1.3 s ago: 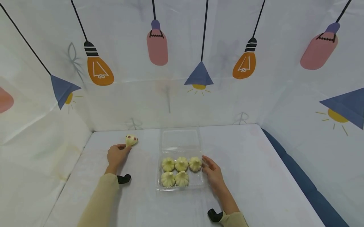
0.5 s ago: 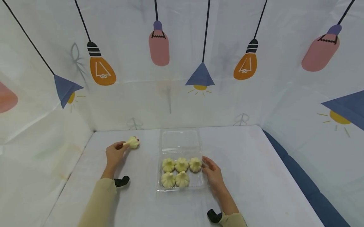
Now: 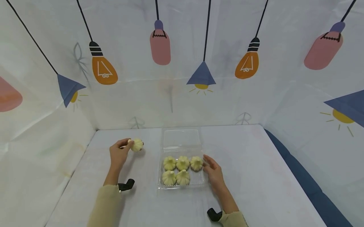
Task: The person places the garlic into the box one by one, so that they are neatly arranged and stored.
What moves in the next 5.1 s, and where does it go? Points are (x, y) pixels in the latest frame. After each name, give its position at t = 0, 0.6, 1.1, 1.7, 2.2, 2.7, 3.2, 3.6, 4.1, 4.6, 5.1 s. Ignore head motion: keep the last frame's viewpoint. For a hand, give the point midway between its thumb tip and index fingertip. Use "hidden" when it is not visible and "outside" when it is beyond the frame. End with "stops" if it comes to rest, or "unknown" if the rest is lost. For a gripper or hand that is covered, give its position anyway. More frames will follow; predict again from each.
white garlic bulb: (137, 145) (145, 148) (153, 152) (161, 158) (168, 159) (177, 164) (184, 166) (190, 168) (195, 170) (198, 172) (199, 174)
left hand: (130, 141) (139, 144) (148, 149) (157, 155) (165, 158) (174, 162) (182, 165) (188, 166) (194, 169) (199, 171) (200, 172)

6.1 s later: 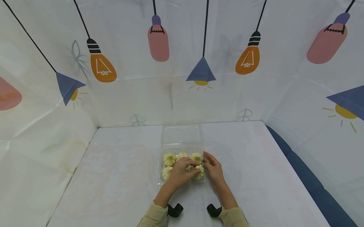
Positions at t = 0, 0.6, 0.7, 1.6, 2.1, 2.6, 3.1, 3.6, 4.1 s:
white garlic bulb: (198, 173) (197, 173) (197, 173) (197, 174) (197, 174) (196, 175) (196, 175) (190, 172) (190, 172)
left hand: (201, 170) (201, 171) (201, 171) (201, 172) (201, 173) (201, 174) (202, 171) (193, 165) (173, 153)
right hand: (205, 160) (205, 160) (205, 160) (205, 160) (205, 160) (205, 160) (205, 160) (205, 160) (207, 153)

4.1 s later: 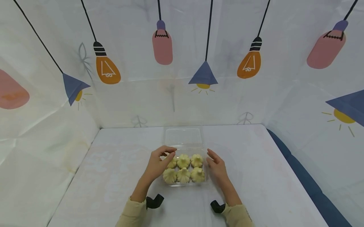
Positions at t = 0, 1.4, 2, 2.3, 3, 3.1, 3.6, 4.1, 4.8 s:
clear plastic clamshell box: (184, 161) (184, 161) (183, 159) (183, 154) (183, 148) (183, 149) (184, 150) (183, 152) (184, 155)
left hand: (176, 154) (161, 137) (162, 136) (161, 132) (161, 127) (160, 128) (160, 133) (156, 134) (157, 146)
right hand: (208, 155) (206, 139) (205, 137) (205, 134) (207, 129) (207, 130) (209, 129) (209, 135) (212, 144)

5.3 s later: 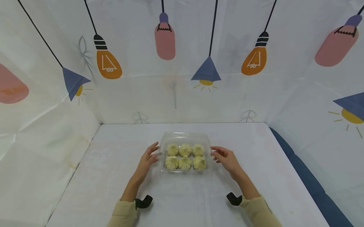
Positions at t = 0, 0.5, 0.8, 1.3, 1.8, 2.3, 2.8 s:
left hand: (157, 151) (161, 159) (161, 161) stops
right hand: (212, 152) (212, 159) (212, 161) stops

